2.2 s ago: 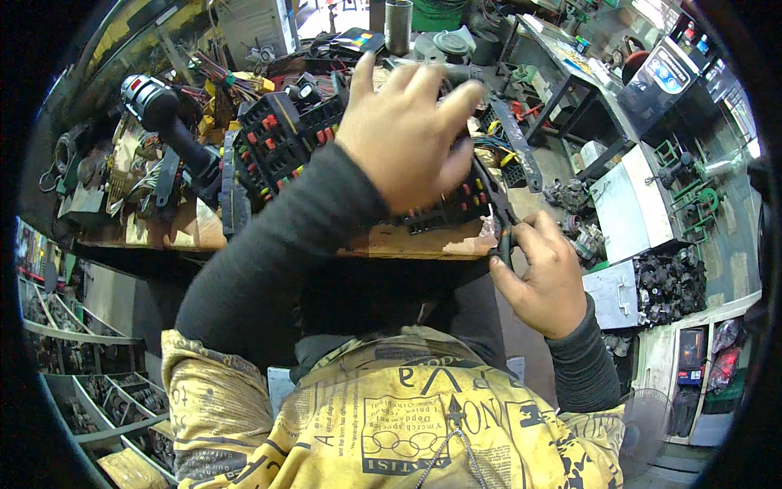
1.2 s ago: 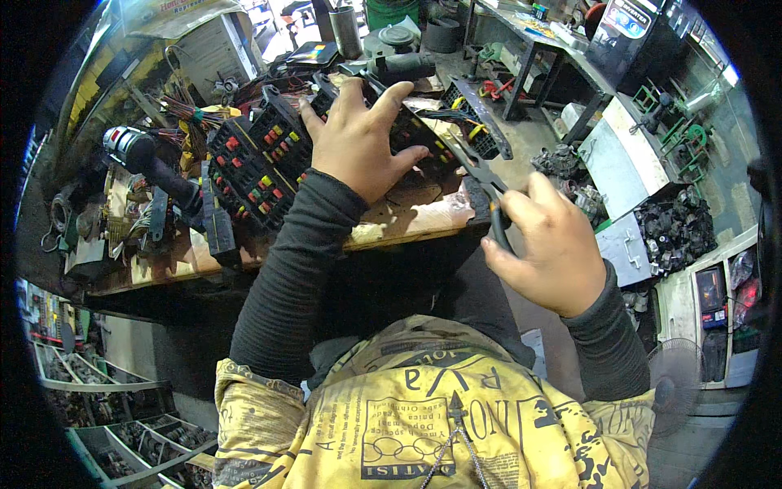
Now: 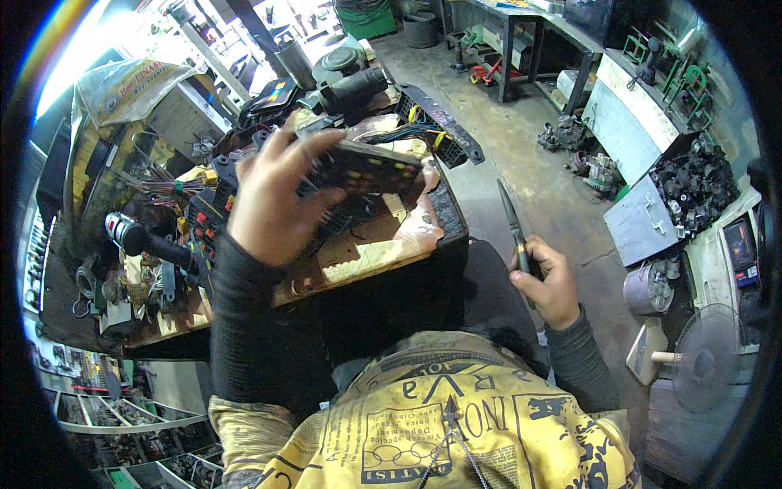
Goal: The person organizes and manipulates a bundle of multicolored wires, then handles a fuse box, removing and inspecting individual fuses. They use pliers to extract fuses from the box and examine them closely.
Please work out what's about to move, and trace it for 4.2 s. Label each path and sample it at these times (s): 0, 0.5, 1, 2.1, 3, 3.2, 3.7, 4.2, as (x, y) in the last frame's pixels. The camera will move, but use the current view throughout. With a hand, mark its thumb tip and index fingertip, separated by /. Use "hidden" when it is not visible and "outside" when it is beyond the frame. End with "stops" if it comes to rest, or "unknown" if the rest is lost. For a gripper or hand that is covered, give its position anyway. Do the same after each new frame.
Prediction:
needle-nose pliers with gray handles: (517, 235) (529, 267) (534, 266) (526, 274) (515, 261) (510, 268) (491, 268) (507, 263)
black fuse box with colored fuses: (364, 169) (349, 165) (358, 177) stops
black fuse box with colored fuses and wires: (437, 126) (437, 126) (426, 132) (406, 206) (433, 134) (399, 109) (389, 110) (419, 119)
left hand: (328, 196)/(335, 138) (301, 145)/(332, 108) (434, 82)/(393, 62) (363, 223)/(360, 142) (396, 111)/(398, 75) (360, 88)/(372, 74) (345, 86)/(360, 64) (321, 95)/(323, 81)
right hand: (510, 277)/(514, 269) (533, 295)/(524, 290) (538, 298)/(525, 296) (527, 329)/(518, 320) (515, 302)/(504, 293) (509, 305)/(500, 297) (495, 304)/(484, 298) (510, 309)/(498, 299)

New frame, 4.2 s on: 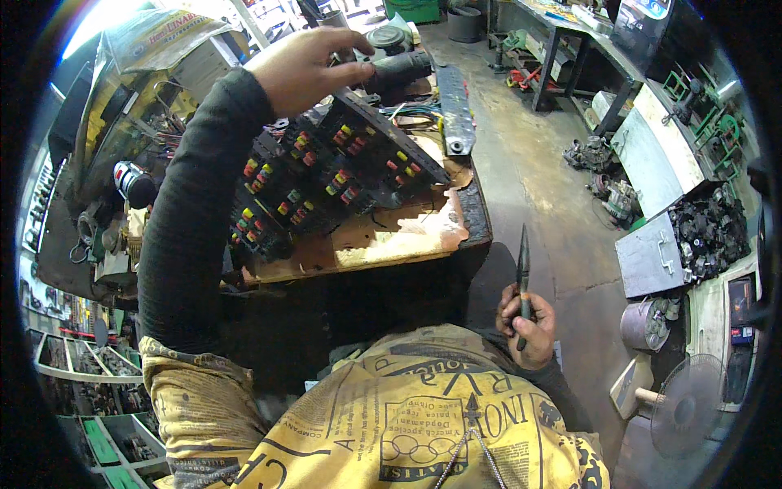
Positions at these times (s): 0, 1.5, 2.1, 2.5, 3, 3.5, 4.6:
needle-nose pliers with gray handles: (523, 276) (425, 220) (424, 228) (422, 238) (418, 247) (467, 246) (491, 291)
black fuse box with colored fuses: (379, 152) (403, 176) (405, 178) (406, 179) (408, 184) (447, 175) (435, 158)
left hand: (364, 69)/(367, 56) (418, 148)/(398, 131) (397, 181)/(423, 158) (393, 188)/(425, 155) (397, 191)/(431, 158) (461, 166)/(439, 152) (455, 144)/(429, 132)
right hand: (518, 323)/(508, 311) (471, 239)/(440, 258) (424, 247)/(409, 245) (413, 273)/(416, 248) (400, 293)/(401, 257) (463, 299)/(455, 256) (462, 371)/(458, 321)

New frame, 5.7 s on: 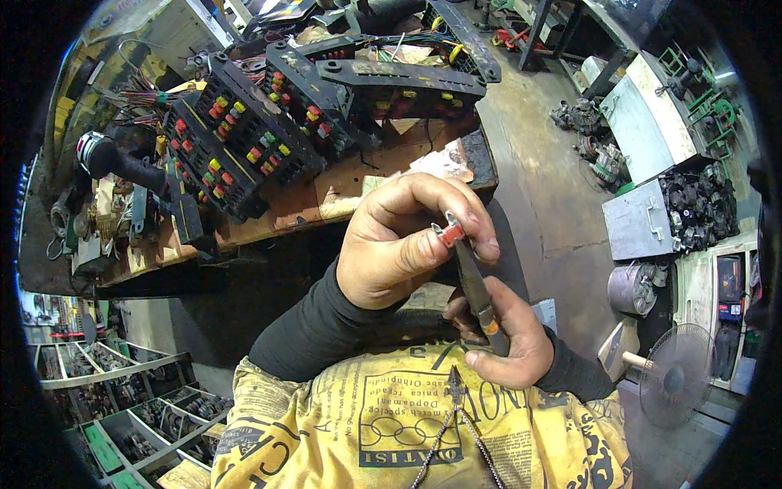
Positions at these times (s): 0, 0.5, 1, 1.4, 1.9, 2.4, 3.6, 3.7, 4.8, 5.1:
needle-nose pliers with gray handles: (478, 297) (482, 288) (473, 258) (472, 259) (482, 254) (539, 232) (438, 177) (439, 176) (436, 154) (435, 155)
black fuse box with colored fuses: (407, 90) (407, 90) (407, 90) (407, 90) (407, 90) (407, 90) (419, 93) (417, 93) (422, 84) (422, 86)
red blade fuse: (451, 233) hidden hidden hidden hidden (426, 184) hidden hidden hidden hidden
left hand: (435, 242)/(464, 222) (177, 121)/(302, 13) unknown
right hand: (468, 359)/(448, 301) (469, 351)/(486, 309) (477, 329)/(473, 314) (477, 332)/(473, 314) (487, 329)/(466, 304) (537, 293)/(528, 282) (478, 208)/(457, 222) (477, 205)/(456, 220) (462, 191)/(441, 187) (462, 192)/(448, 200)

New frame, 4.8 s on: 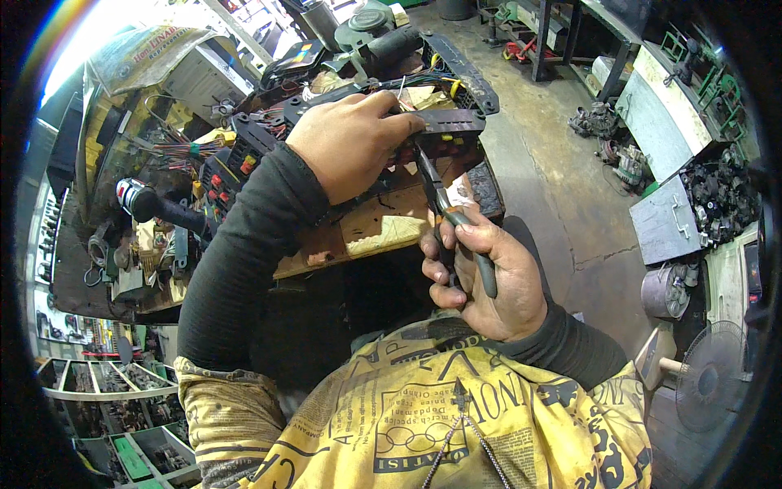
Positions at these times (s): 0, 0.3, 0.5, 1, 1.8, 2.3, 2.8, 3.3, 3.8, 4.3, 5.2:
needle-nose pliers with gray handles: (436, 196) (435, 197) (437, 199) (468, 244) (425, 185) (434, 190) (504, 231) (496, 270) (448, 293) (442, 302) (481, 302)
black fuse box with colored fuses: (422, 130) (423, 131) (425, 131) (412, 128) (411, 122) (418, 127) (402, 113) (394, 114) stops
yellow blade fuse: hidden hidden hidden hidden hidden hidden (474, 162) (465, 199) (371, 230) (77, 303) (246, 268)
left hand: (392, 142)/(413, 121) (389, 140)/(413, 122) (392, 145)/(416, 126) (371, 117)/(388, 102) (378, 132)/(391, 116) (381, 138)/(404, 118) (374, 118)/(382, 105) (407, 163)/(443, 128) (266, 278)/(360, 229) (61, 347)/(129, 289) (245, 405)/(300, 226)
right hand: (461, 227)/(444, 224) (461, 227)/(450, 236) (457, 231)/(446, 237) (494, 285)/(478, 287) (448, 215)/(438, 219) (450, 229)/(446, 223) (529, 292)/(520, 275) (522, 366)/(503, 329) (476, 392)/(459, 344) (467, 393)/(457, 355) (490, 392)/(487, 357)

